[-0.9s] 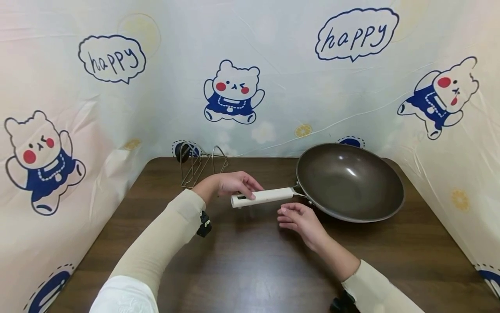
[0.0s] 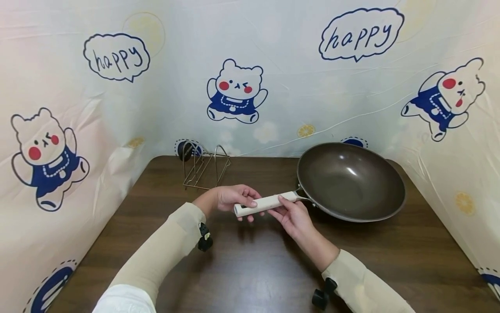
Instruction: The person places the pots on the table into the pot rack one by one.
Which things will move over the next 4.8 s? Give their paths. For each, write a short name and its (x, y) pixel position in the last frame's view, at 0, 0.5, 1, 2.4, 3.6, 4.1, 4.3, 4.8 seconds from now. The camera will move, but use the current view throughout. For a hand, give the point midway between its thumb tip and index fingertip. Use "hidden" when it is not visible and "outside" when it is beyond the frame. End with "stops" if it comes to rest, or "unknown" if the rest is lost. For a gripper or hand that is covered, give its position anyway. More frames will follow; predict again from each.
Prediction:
white wok with dark interior and white handle: (349, 183) (345, 180) (346, 174) (324, 146) (285, 125) (263, 117) (254, 113) (239, 113)
left hand: (254, 206) (256, 225) (254, 227) (261, 238) (250, 240) (247, 237) (249, 232) (246, 231)
right hand: (273, 195) (274, 207) (271, 207) (267, 211) (249, 209) (243, 205) (240, 203) (234, 203)

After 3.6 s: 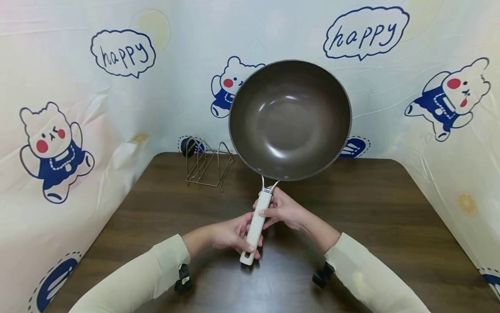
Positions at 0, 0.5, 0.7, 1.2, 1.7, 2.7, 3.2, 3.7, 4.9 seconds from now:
white wok with dark interior and white handle: (289, 123) (267, 114) (258, 110) (243, 111) (231, 109) (208, 113) (187, 110) (175, 106) (173, 115)
left hand: (252, 236) (249, 233) (251, 229) (248, 228) (244, 227) (226, 237) (216, 236) (202, 236) (190, 241)
right hand: (251, 206) (246, 201) (243, 199) (236, 199) (230, 197) (211, 201) (199, 202) (186, 201) (176, 203)

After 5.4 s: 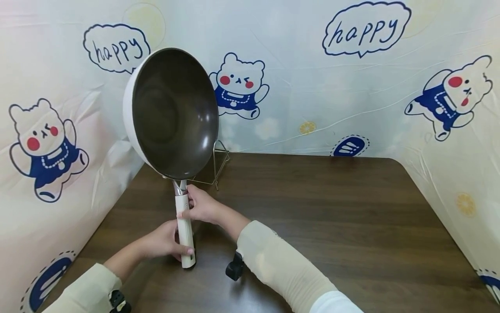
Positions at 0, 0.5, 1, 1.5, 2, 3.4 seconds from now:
white wok with dark interior and white handle: (171, 116) (180, 120) (185, 125) (192, 129) (200, 138) (207, 141)
left hand: (184, 244) (185, 244) (188, 247) (190, 253) (193, 257) (201, 251)
right hand: (170, 205) (173, 207) (176, 212) (179, 214) (185, 219) (192, 218)

